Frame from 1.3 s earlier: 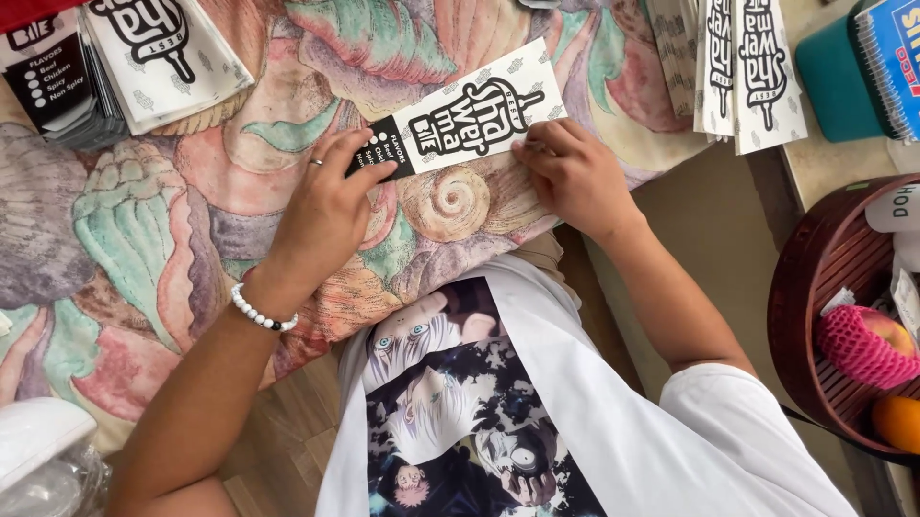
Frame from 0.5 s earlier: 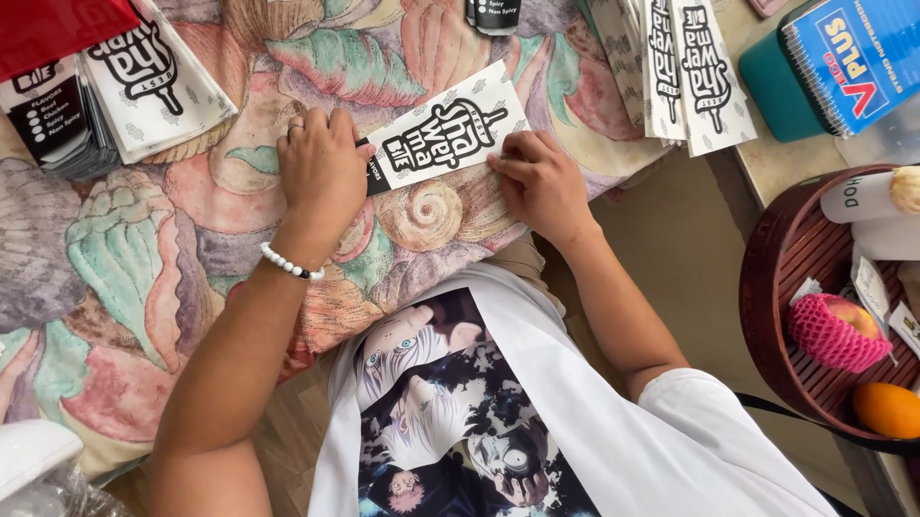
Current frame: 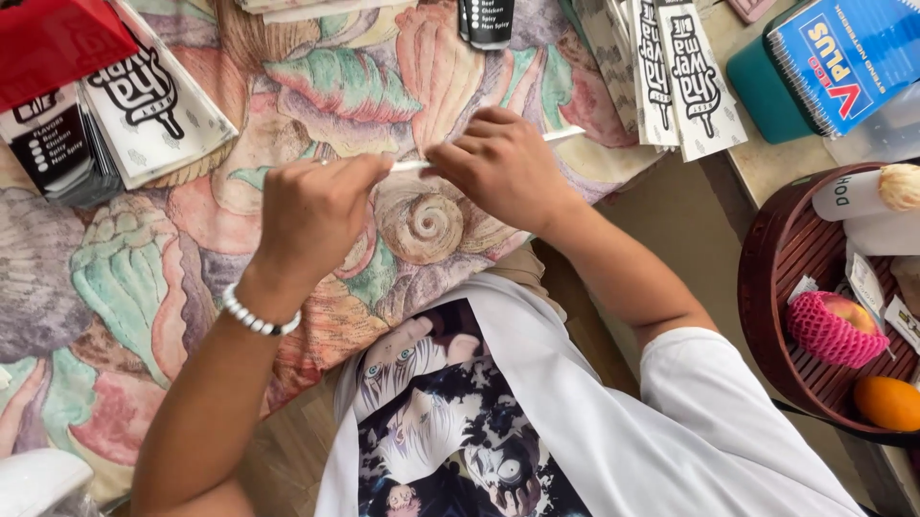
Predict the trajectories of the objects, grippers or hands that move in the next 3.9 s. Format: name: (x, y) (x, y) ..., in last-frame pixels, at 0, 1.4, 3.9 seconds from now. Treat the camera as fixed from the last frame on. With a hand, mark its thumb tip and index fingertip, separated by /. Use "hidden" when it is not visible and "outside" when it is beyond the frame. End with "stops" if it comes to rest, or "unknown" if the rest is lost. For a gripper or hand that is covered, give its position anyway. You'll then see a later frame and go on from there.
folded black-and-white shawarma wrapper: (467, 154) (548, 165) (664, 50)
left hand: (381, 164)/(389, 174) (461, 116)/(406, 134) outside
right hand: (423, 180)/(431, 162) (560, 128)/(570, 129) outside

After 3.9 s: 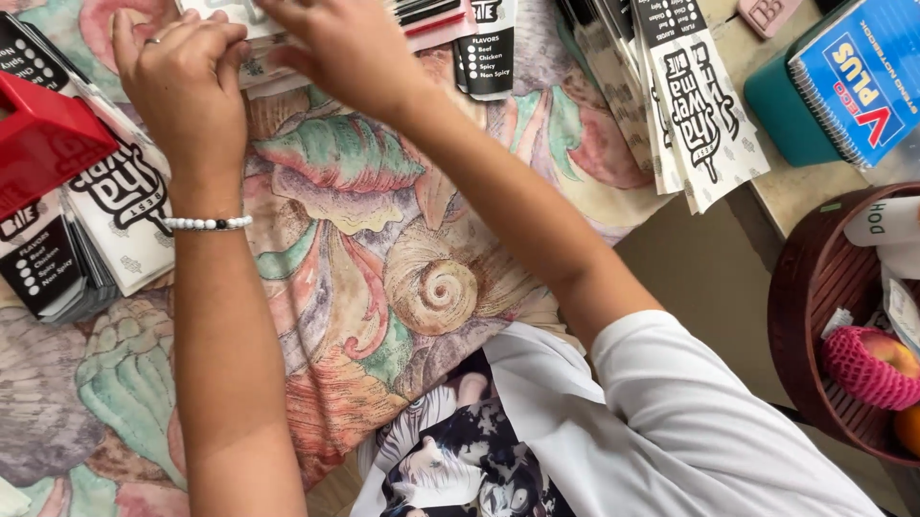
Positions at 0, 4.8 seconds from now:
right hand: (265, 49)/(263, 2) (446, 11)/outside

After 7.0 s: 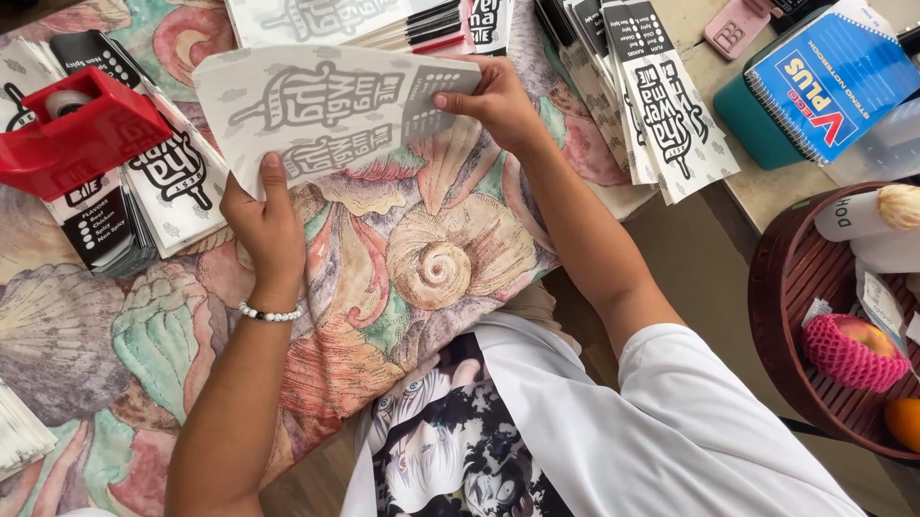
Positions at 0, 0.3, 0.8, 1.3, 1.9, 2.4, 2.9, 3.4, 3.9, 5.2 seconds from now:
black-and-white shawarma wrapper sheet: (342, 112) (337, 113) (347, 113) (355, 113) (337, 111) (398, 170) (416, 248) (423, 245) (431, 247) (435, 252)
left hand: (273, 156)/(276, 144) (282, 154)/(272, 139) (293, 155)/(287, 141) (290, 154)/(288, 139) (290, 155)/(278, 150) (324, 236)/(315, 178) (300, 175)/(313, 153) (316, 180)/(324, 173) (329, 190)/(333, 177) (338, 198)/(341, 186)
right hand: (435, 105)/(432, 81) (436, 97)/(429, 66) (430, 104)/(429, 79) (431, 52)/(439, 7) (353, 47)/(352, 34) (421, 85)/(421, 84) (396, 174)/(394, 176) (397, 176)/(393, 176) (402, 173)/(401, 177) (411, 184)/(380, 184)

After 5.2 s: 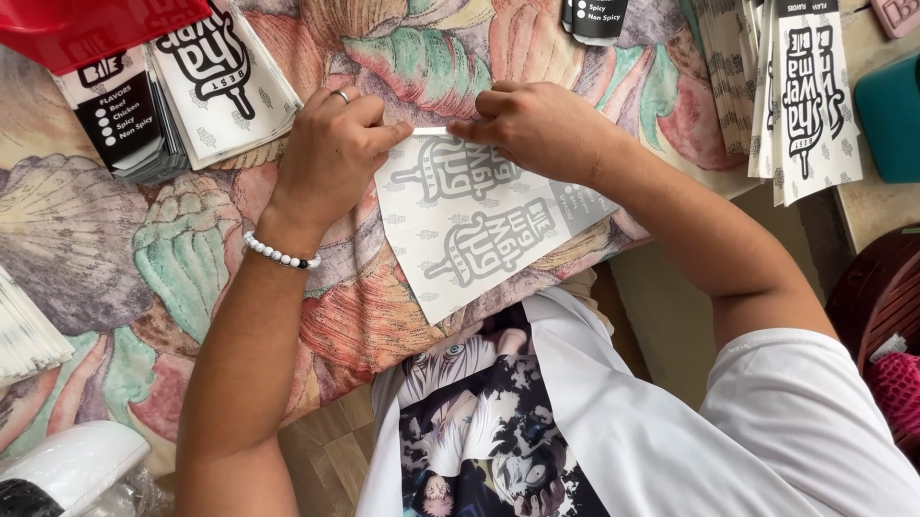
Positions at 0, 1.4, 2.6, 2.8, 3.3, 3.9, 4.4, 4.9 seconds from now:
left hand: (400, 136)/(407, 122) (422, 165)/(443, 124) (419, 163)/(463, 121) (419, 158)/(467, 124) (428, 158)/(475, 126) (412, 157)/(459, 129) (412, 160)/(459, 129) (427, 165)/(441, 126)
right hand: (487, 134)/(450, 128) (514, 127)/(467, 131) (586, 125)/(520, 120) (569, 129)/(503, 119) (580, 127)/(514, 119) (589, 132)/(574, 126) (615, 119)/(594, 103) (512, 157)/(508, 143)

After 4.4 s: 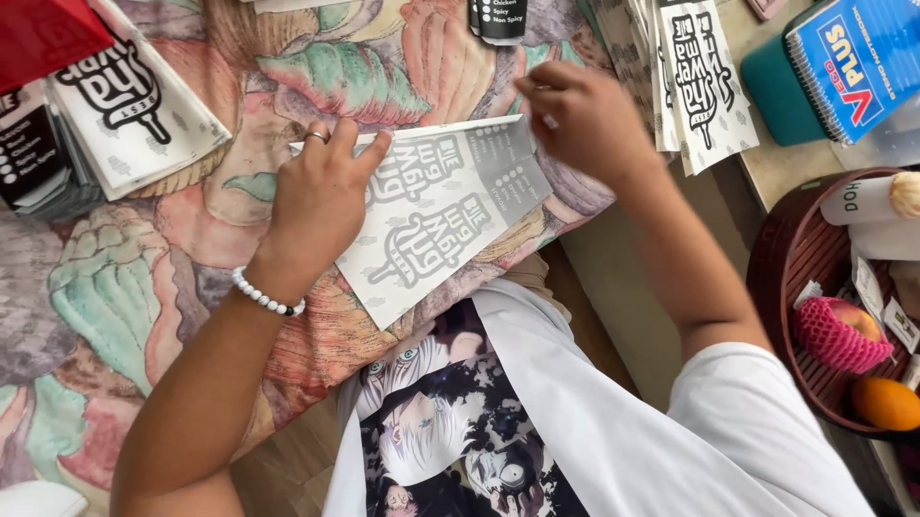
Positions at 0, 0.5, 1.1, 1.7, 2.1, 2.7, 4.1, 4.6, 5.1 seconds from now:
black-and-white shawarma wrapper sheet: (428, 208) (427, 207) (422, 209) (422, 211) (418, 208) (419, 204) (449, 206) (461, 192) (388, 113)
left hand: (338, 169)/(381, 135) (354, 173)/(363, 134) (339, 179)/(368, 142) (325, 179)/(354, 146) (332, 174)/(344, 151) (362, 139)/(345, 141) (426, 158)/(426, 101) (434, 148)/(429, 142) (359, 103)/(355, 87)
right hand: (527, 111)/(506, 99) (437, 157)/(432, 144) (401, 159)/(396, 146) (438, 151)/(436, 148) (440, 145)/(442, 148) (386, 161)/(384, 151) (558, 105)/(536, 94) (578, 82)/(559, 54) (501, 164)/(502, 56)

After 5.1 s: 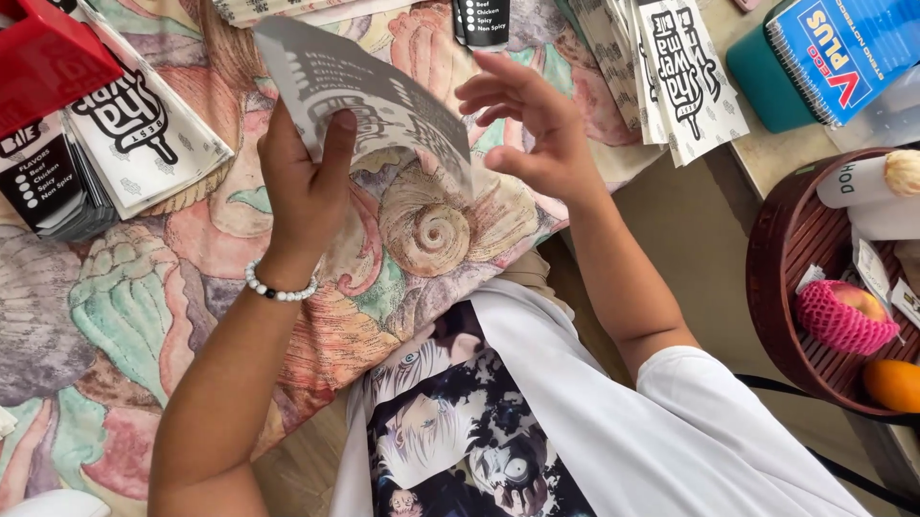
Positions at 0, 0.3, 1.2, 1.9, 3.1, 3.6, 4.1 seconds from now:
black-and-white shawarma wrapper sheet: (377, 122) (359, 115) (416, 112) (406, 162) (422, 139) (415, 150) (415, 153)
left hand: (349, 114)/(345, 99) (353, 110)/(347, 120) (245, 197)/(305, 82) (302, 176)/(300, 164) (368, 228)/(368, 221) (361, 230)/(361, 223) (357, 235)/(355, 227)
right hand: (487, 163)/(480, 61) (454, 187)/(453, 92) (504, 91)/(504, 66) (404, 61)/(414, 97) (400, 237)/(390, 232) stops

